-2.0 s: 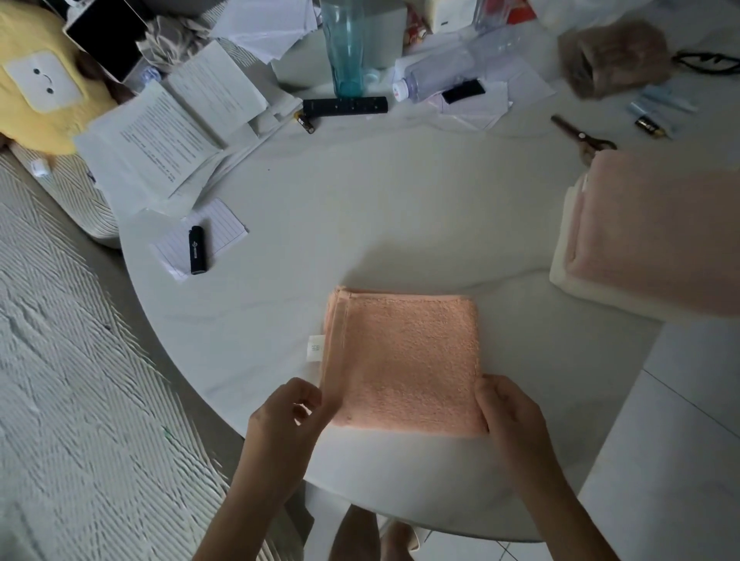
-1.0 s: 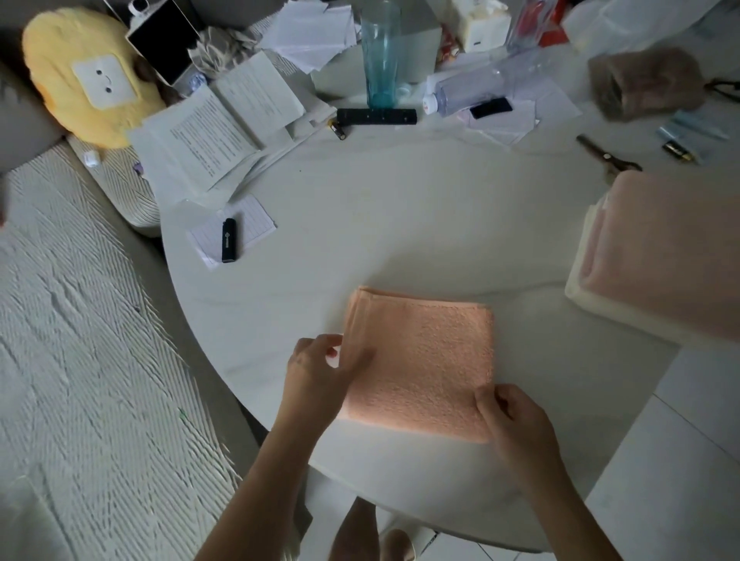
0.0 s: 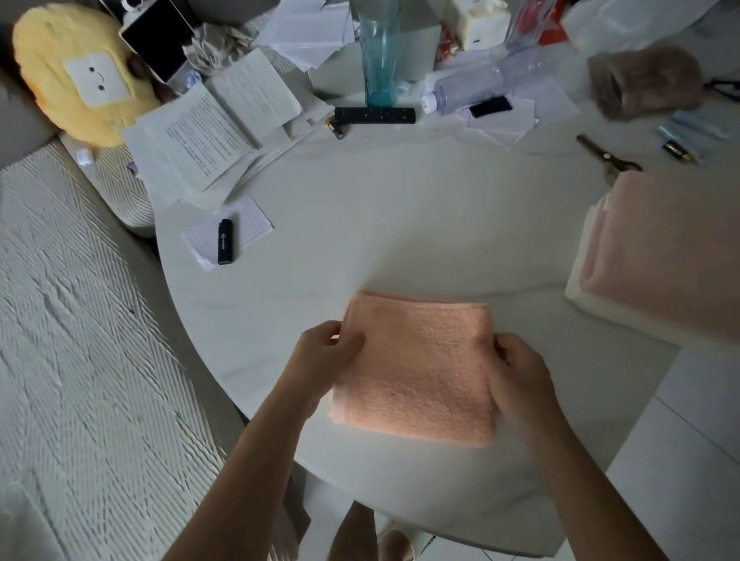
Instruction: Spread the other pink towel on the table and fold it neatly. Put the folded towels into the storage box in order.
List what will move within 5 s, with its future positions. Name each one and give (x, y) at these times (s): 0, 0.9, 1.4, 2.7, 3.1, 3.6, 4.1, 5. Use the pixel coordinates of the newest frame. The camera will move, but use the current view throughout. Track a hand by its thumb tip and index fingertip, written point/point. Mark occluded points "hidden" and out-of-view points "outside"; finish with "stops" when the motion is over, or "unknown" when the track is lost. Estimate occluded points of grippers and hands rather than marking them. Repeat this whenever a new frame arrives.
peach-orange folded towel: (416, 369) (415, 365) (419, 366) outside outside (697, 253) outside outside
pale pink folded towel: (671, 249) (671, 249) (671, 249) (671, 249) (671, 249) (717, 318) outside outside
left hand: (357, 333)/(362, 336) (365, 335)/(358, 333) (361, 344)/(357, 349) (679, 196)/(654, 195) outside/(716, 160) (688, 203)/(584, 186) outside/(703, 248) outside
right hand: (476, 339)/(479, 359) (478, 360)/(480, 379) (480, 334)/(472, 363) outside outside outside outside outside

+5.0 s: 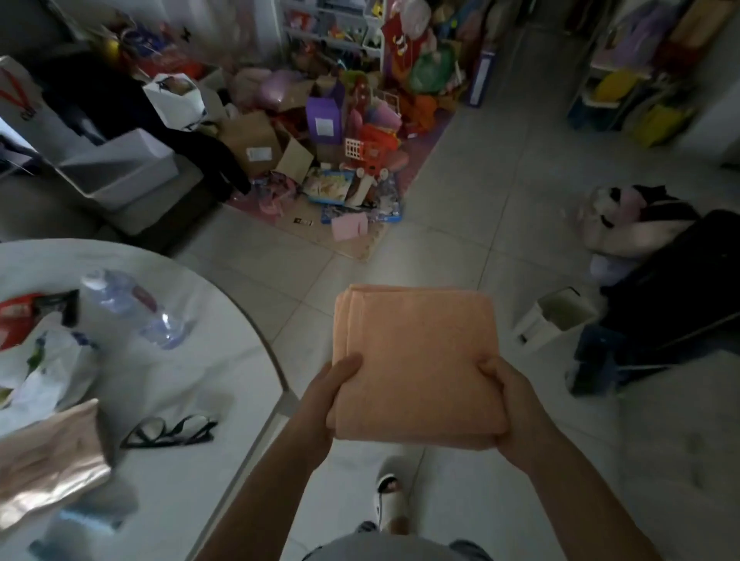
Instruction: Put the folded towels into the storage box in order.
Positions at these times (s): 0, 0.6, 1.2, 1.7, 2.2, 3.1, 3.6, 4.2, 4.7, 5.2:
peach-orange folded towel: (419, 362) (318, 137) (142, 57) (37, 64) outside outside outside outside (88, 146) (113, 181)
pale pink folded towel: (428, 443) (345, 171) (173, 86) (78, 86) hidden hidden hidden (1, 184) stops
cream-white folded towel: hidden hidden (181, 130) (92, 124) hidden hidden hidden hidden hidden (43, 186)
left hand: (364, 364)/(369, 366) (283, 140)/(297, 159) (114, 62)/(133, 87) (12, 73)/(34, 93) outside outside outside outside (69, 155)/(67, 157) (112, 187)/(119, 186)
right hand: (471, 364)/(455, 367) (350, 132)/(339, 142) (175, 60)/(165, 60) (64, 63)/(66, 74) outside/(1, 120) (3, 156)/(23, 166) (2, 151)/(19, 165) (1, 141)/(4, 146) (109, 145)/(116, 149) (134, 179)/(140, 183)

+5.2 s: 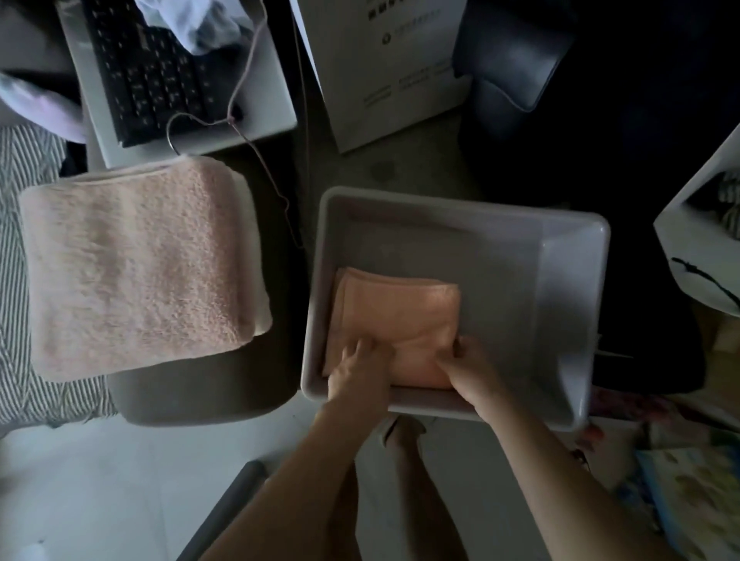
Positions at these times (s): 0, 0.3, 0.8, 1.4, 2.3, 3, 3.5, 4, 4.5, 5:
peach-orange folded towel: (394, 327) (398, 319) (397, 314) (393, 310) (396, 292) stops
pale pink folded towel: (136, 268) (136, 268) (136, 268) (136, 268) (159, 268) (203, 307) (500, 308) (503, 294) (490, 298) (485, 299)
left hand: (374, 376)/(394, 349) (374, 355)/(389, 332) (391, 342)/(406, 307) (403, 401)/(421, 378) (30, 243)/outside (61, 324)/(128, 331) (444, 317)/(444, 304) (481, 318)/(486, 300) (448, 304)/(442, 290) (455, 304)/(434, 265)
right hand: (436, 351)/(437, 357) (432, 331)/(439, 321) (439, 323)/(441, 321) (440, 305)/(439, 320) (207, 253)/(230, 246) (231, 294)/(244, 279) (558, 317)/(560, 321) (518, 313)/(553, 267) (490, 302)/(512, 272) (506, 291)/(531, 253)

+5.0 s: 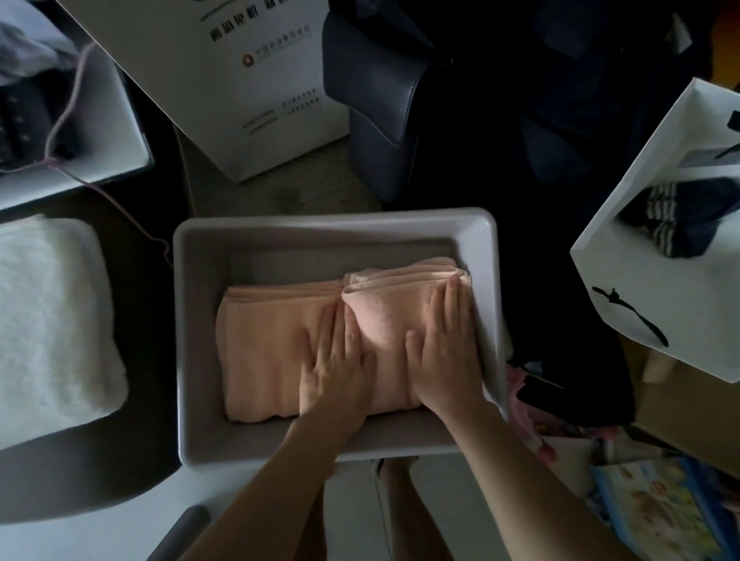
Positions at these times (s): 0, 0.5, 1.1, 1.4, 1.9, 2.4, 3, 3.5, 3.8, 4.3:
pale pink folded towel: (405, 335) (410, 334) (406, 333) (402, 331) (403, 332) (425, 331) stops
cream-white folded towel: (52, 330) (52, 330) (52, 330) (52, 330) (52, 330) (52, 330) (147, 375) (309, 347) (307, 350) (296, 345)
left hand: (364, 348)/(341, 304) (345, 372)/(325, 328) (354, 393)/(365, 344) (354, 384)/(362, 338) (350, 373)/(351, 343) outside outside/(21, 427) (243, 399)/(230, 390) (253, 425)/(256, 355) (282, 412)/(295, 370)
right hand: (418, 331)/(444, 287) (368, 374)/(368, 323) (409, 368)/(425, 320) (406, 372)/(425, 311) (403, 382)/(442, 353) (68, 362)/(105, 324) (162, 382)/(162, 380) (346, 374)/(342, 376) (341, 391)/(368, 365) (350, 382)/(365, 365)

